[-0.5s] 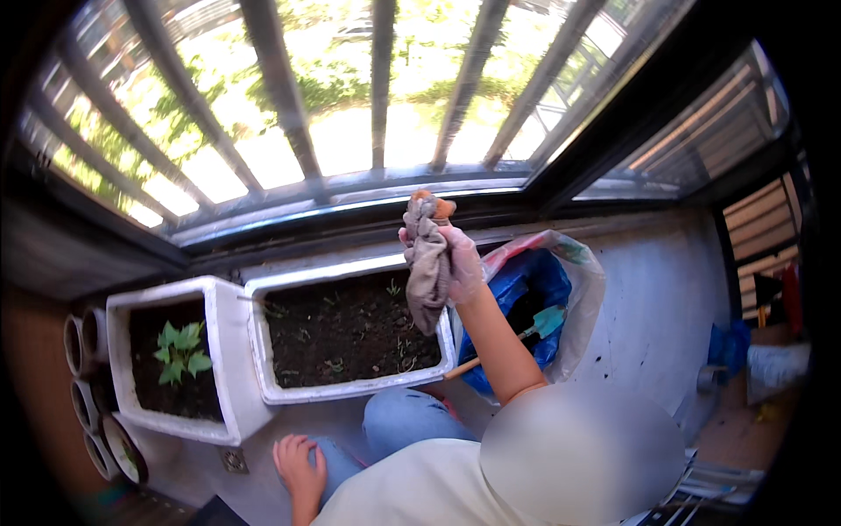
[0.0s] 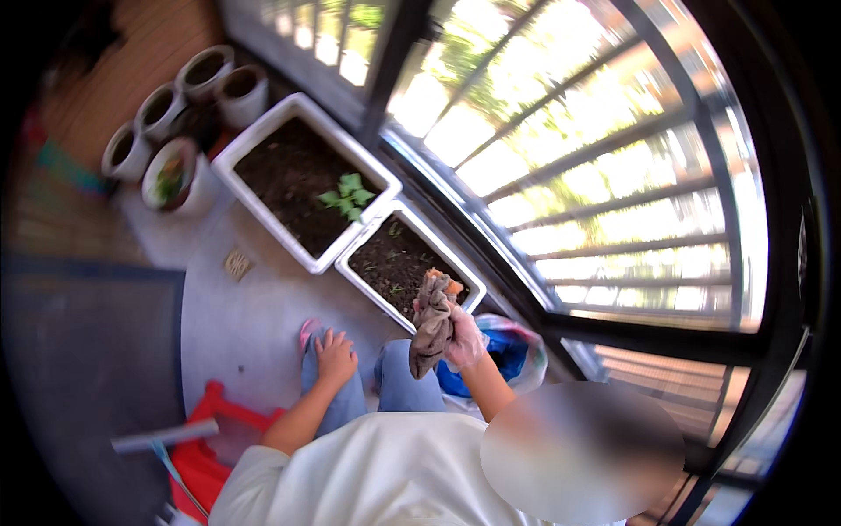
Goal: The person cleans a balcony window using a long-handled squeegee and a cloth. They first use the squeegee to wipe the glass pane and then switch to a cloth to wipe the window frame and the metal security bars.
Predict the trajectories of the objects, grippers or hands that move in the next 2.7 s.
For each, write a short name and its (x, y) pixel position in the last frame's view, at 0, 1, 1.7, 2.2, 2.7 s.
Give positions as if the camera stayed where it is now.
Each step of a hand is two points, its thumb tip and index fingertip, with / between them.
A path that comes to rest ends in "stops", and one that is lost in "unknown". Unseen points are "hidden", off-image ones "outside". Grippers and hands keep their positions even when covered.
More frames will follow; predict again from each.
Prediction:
gray-brown cloth bundle with orange piece: (432, 320) outside outside outside outside
left hand: (352, 353)/(349, 345) outside/(273, 516) outside outside outside
right hand: (444, 299)/(431, 290) outside/(285, 525) outside outside outside

